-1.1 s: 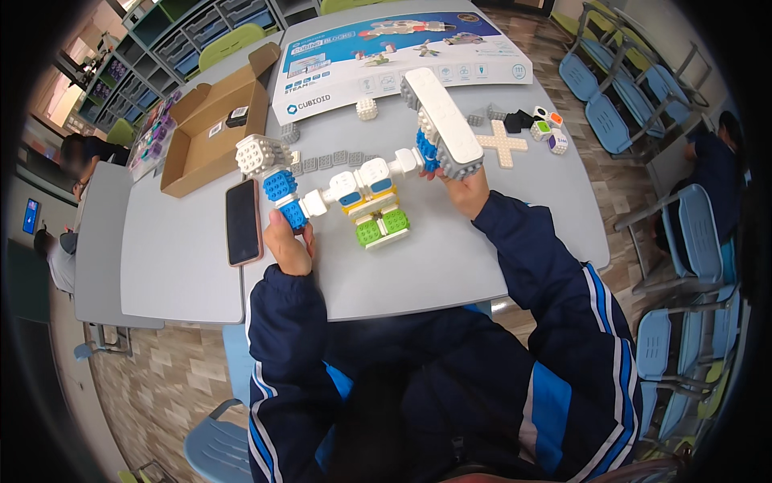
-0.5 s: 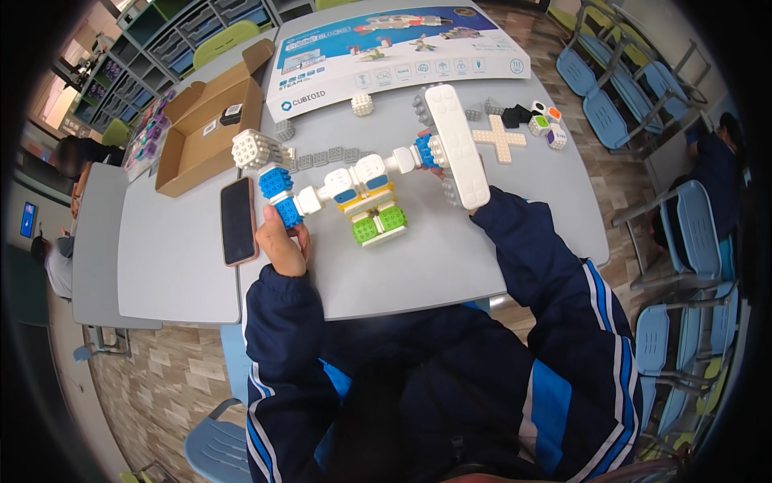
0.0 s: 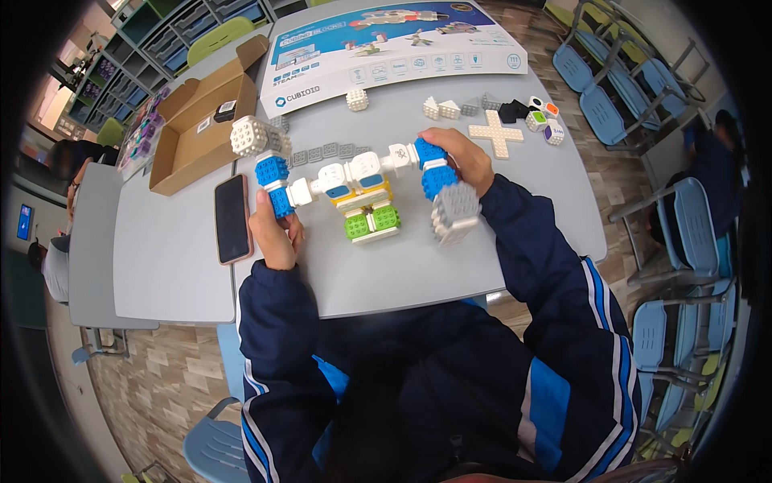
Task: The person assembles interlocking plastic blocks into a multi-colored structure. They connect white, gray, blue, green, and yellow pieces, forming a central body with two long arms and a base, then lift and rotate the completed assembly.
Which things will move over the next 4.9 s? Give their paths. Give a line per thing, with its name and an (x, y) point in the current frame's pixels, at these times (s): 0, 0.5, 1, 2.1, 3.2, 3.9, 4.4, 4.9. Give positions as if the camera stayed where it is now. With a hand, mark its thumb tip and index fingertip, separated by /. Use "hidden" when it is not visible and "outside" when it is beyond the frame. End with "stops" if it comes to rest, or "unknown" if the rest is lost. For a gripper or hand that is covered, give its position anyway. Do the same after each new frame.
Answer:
multi-colored block robot assembly: (356, 187) (371, 180) (376, 176) (392, 178) stops
left hand: (255, 190)/(287, 213) (280, 143)/(294, 189) (276, 151)/(310, 181) (304, 196)/(308, 177) (319, 196)/(301, 172) (314, 195)/(301, 172) (313, 201)/(301, 169) (305, 198)/(303, 170)
right hand: (431, 166)/(424, 137) (456, 183)/(446, 175) (463, 178)/(454, 159) (472, 161)/(463, 156) (480, 124)/(472, 174) (478, 129)/(458, 162) (476, 138)/(452, 160) (470, 155)/(449, 135)

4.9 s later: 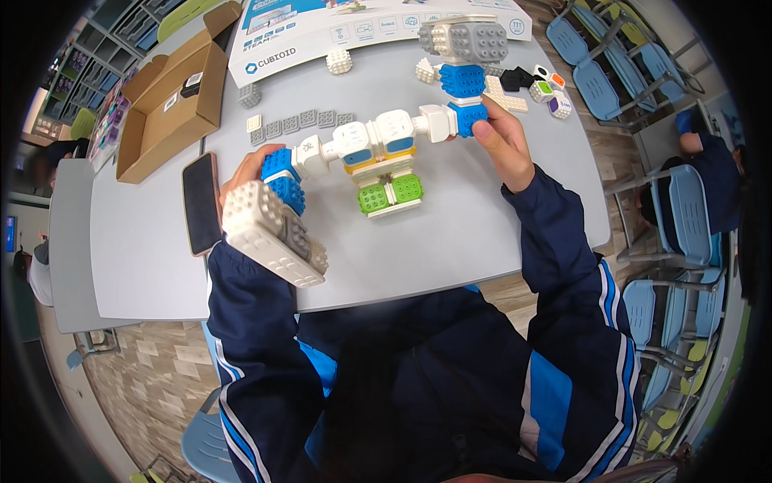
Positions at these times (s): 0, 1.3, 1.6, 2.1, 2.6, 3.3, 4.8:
left hand: (281, 175)/(278, 143) (268, 168)/(290, 187) (281, 179)/(292, 172) (295, 177)/(276, 149) (263, 171)/(264, 148) (271, 188)/(280, 170) (291, 162)/(261, 143)
right hand: (476, 125)/(449, 101) (465, 117)/(451, 98) (470, 110)/(453, 99) (472, 132)/(468, 124) (494, 113)/(469, 93) (467, 139)/(467, 107) (468, 168)/(458, 120)

